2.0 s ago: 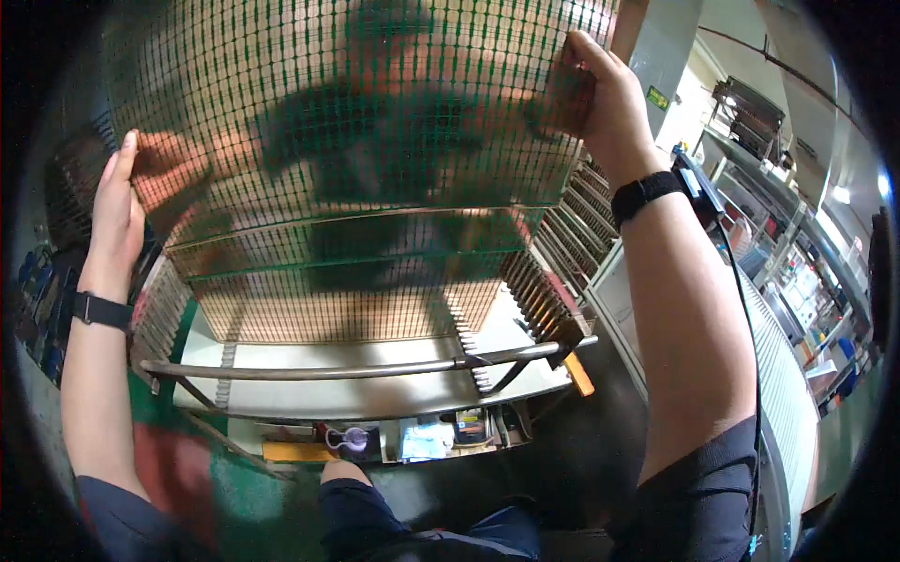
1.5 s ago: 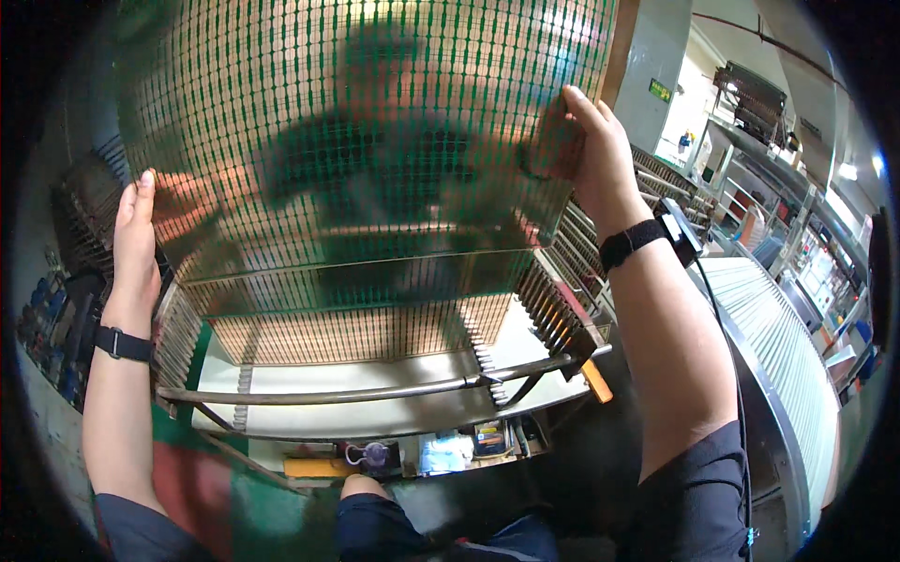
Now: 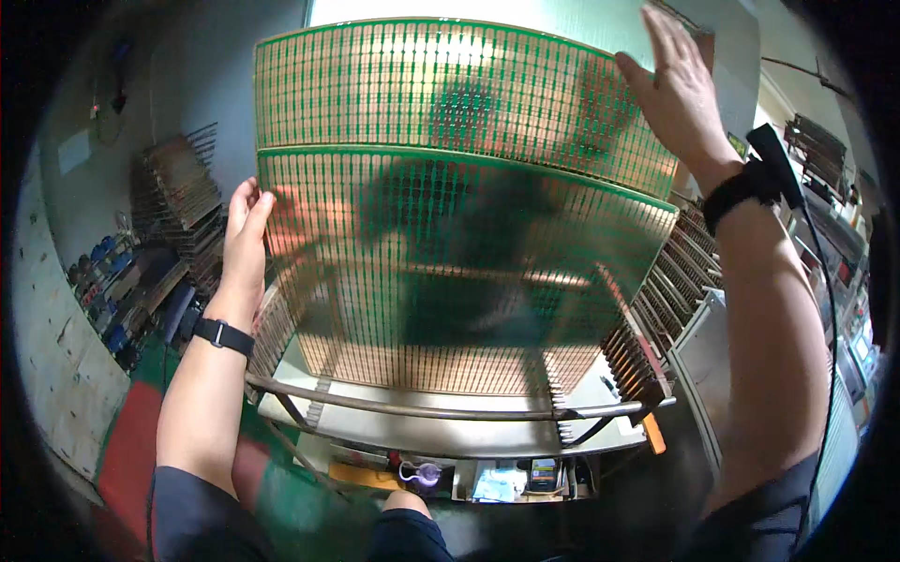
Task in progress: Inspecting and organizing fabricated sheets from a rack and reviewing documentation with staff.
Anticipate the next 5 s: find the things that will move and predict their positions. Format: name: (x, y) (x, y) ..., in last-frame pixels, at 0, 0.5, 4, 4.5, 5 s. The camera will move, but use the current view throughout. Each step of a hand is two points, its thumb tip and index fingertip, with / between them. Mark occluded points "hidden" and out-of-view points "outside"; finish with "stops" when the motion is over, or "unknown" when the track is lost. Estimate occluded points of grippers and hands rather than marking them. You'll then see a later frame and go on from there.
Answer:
green and copper grid panel: hidden hidden hidden (496, 186) (465, 202)
left hand: (264, 190)/(263, 177) (253, 177)/(232, 148) (451, 270)/(436, 215) (266, 235)/(265, 216) (270, 252)/(277, 238)
right hand: (620, 64)/(643, 21) (615, 118)/(633, 80) unknown

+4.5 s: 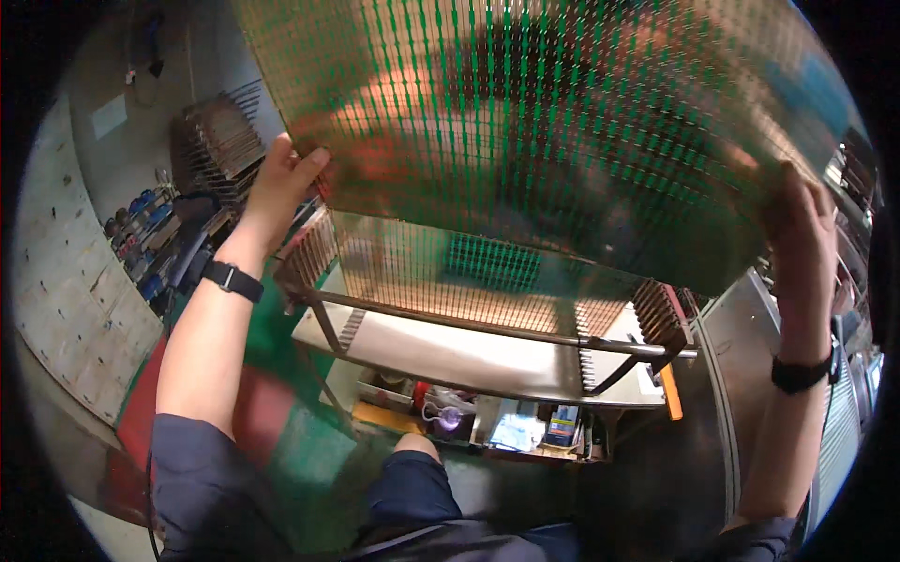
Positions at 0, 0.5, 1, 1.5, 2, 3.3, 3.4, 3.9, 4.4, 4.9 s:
green and copper grid panel: (541, 119) (510, 141) (516, 152) (513, 165) (509, 178) (520, 193) stops
left hand: (323, 152)/(323, 138) (324, 174)/(331, 164) (324, 175)/(329, 163) (328, 176)/(328, 166) (337, 165)/(330, 164) (533, 291)/(536, 256) (538, 346)/(543, 311) (591, 356)/(573, 341) (558, 348)/(535, 349) (557, 346)/(552, 334)
right hand: (791, 181)/(781, 172) (678, 148)/(676, 160) (680, 153)/(682, 165) (715, 169)/(726, 172) (595, 329)/(600, 344) (602, 349)/(605, 336) (600, 348)/(604, 335) (605, 352)/(606, 343) (583, 347)/(586, 332) (596, 345)/(607, 329)

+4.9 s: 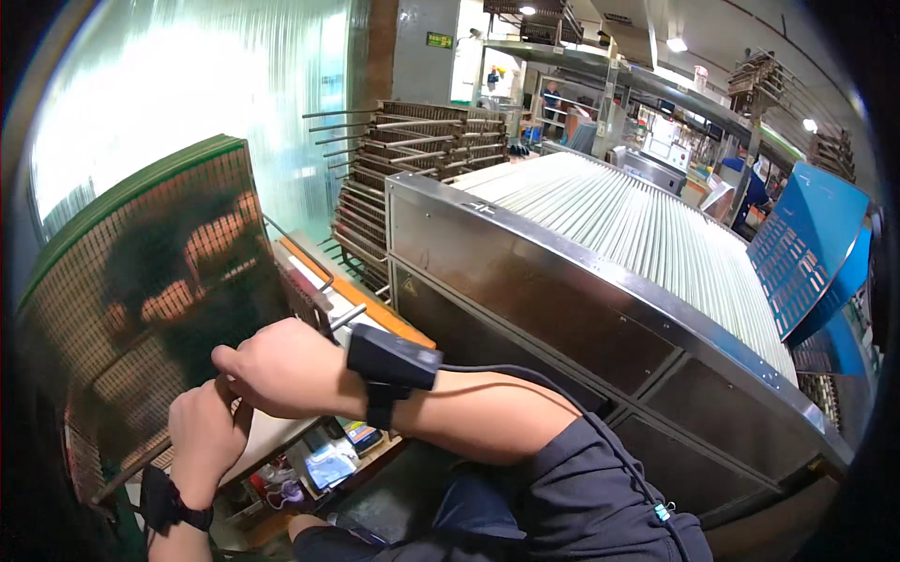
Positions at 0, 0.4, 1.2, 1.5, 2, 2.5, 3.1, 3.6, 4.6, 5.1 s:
left hand: (242, 402)/(231, 395) (227, 400)/(210, 398) (195, 408)/(170, 407) (200, 412)/(173, 410) (203, 415)/(176, 408) (188, 420)/(167, 392) (182, 400)/(184, 399) (202, 421)/(191, 390) (98, 384)/(103, 375) unknown
right hand: (248, 384)/(246, 365) (402, 313)/(394, 286) (280, 365)/(281, 339) (282, 366)/(280, 342) (282, 376)/(278, 340) (288, 367)/(281, 334) (292, 366)/(289, 333) (388, 179)/(353, 204) (331, 253)/(338, 257) (314, 268)/(317, 269)

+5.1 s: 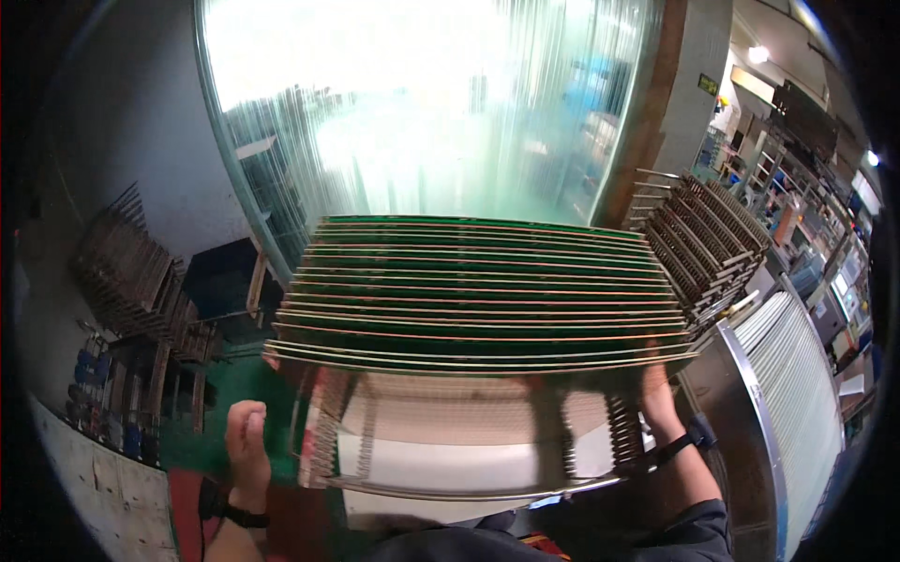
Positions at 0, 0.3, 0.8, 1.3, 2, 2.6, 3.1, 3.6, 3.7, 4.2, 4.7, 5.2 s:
left hand: (257, 417)/(263, 415) (321, 372)/(324, 356) (342, 377)/(335, 354) (345, 382)/(337, 356) (351, 449)/(355, 419) (368, 454)/(369, 412) (372, 451)/(372, 410) (369, 453)/(367, 410) (372, 452)/(368, 409) (361, 442)/(365, 434) (364, 434)/(368, 432) (342, 447)/(343, 442)
right hand: (636, 366)/(628, 356) (661, 365)/(649, 365) (669, 370)/(664, 355) (645, 457)/(641, 441) (466, 471)/(479, 475) (491, 482)/(504, 477) (480, 482)/(494, 479) (492, 483)/(501, 477) (490, 482)/(498, 477) (490, 485)/(499, 478) (482, 480)/(490, 477) (461, 474)/(470, 470)

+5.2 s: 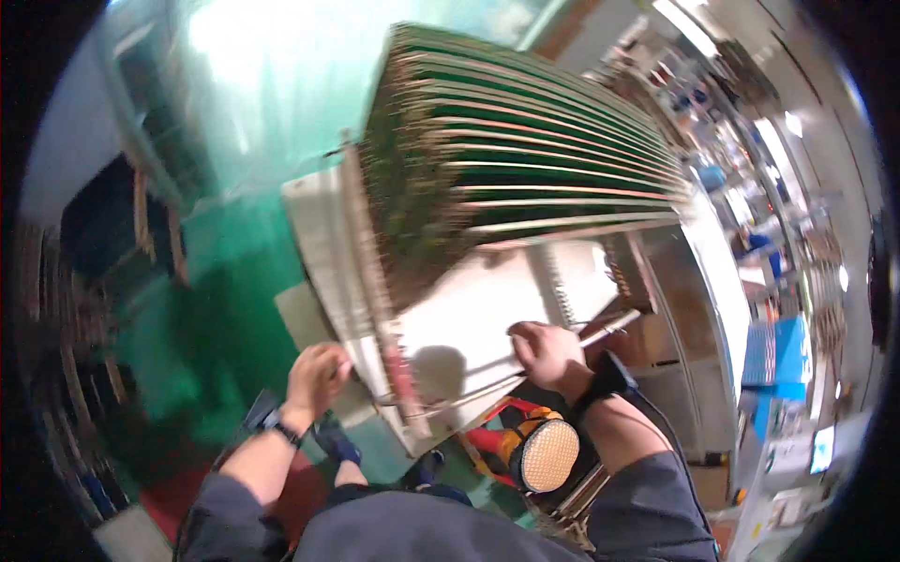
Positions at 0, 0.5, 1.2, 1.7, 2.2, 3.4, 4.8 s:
blue circuit panel with copper slots: hidden (778, 352) (778, 352) (778, 352) (778, 352) (778, 352) (789, 367)
stool with round woven seat: (546, 454) (546, 454) (546, 454) (546, 454) (563, 448) (574, 388) (574, 388)
left hand: (340, 368)/(342, 362) (553, 501)/(553, 482) (611, 488)/(607, 476) (589, 329)/(601, 297) (595, 329)/(599, 303) (590, 315)/(592, 291) (609, 391)/(599, 383)
right hand: (518, 339)/(515, 334) (519, 318)/(510, 307) (672, 400)/(668, 387) (564, 525)/(564, 529) (616, 445)/(615, 436) (754, 395)/(756, 405) (799, 385)/(792, 388)

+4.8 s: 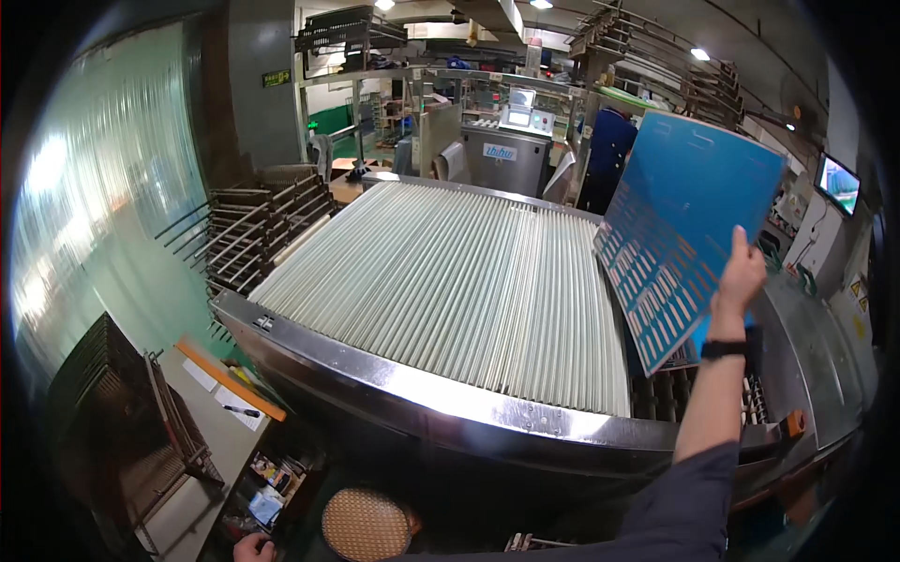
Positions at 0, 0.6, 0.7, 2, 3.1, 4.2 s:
blue circuit panel with copper slots: (682, 232) (503, 318) (494, 329) (393, 387) (376, 376) (380, 379)
blue circuit panel with copper slots: (705, 316) (705, 316) (705, 316) (683, 263) hidden hidden
left hand: (271, 544)/(266, 537) (361, 391)/(403, 377) (362, 400)/(401, 385) (333, 435)/(355, 424) (292, 433)/(333, 412) (330, 412)/(338, 400)
right hand: (738, 227)/(732, 244) (656, 354)/(630, 340) (648, 358)/(624, 343) (775, 304)/(764, 296) (536, 363)/(510, 364) (509, 422)/(485, 420)

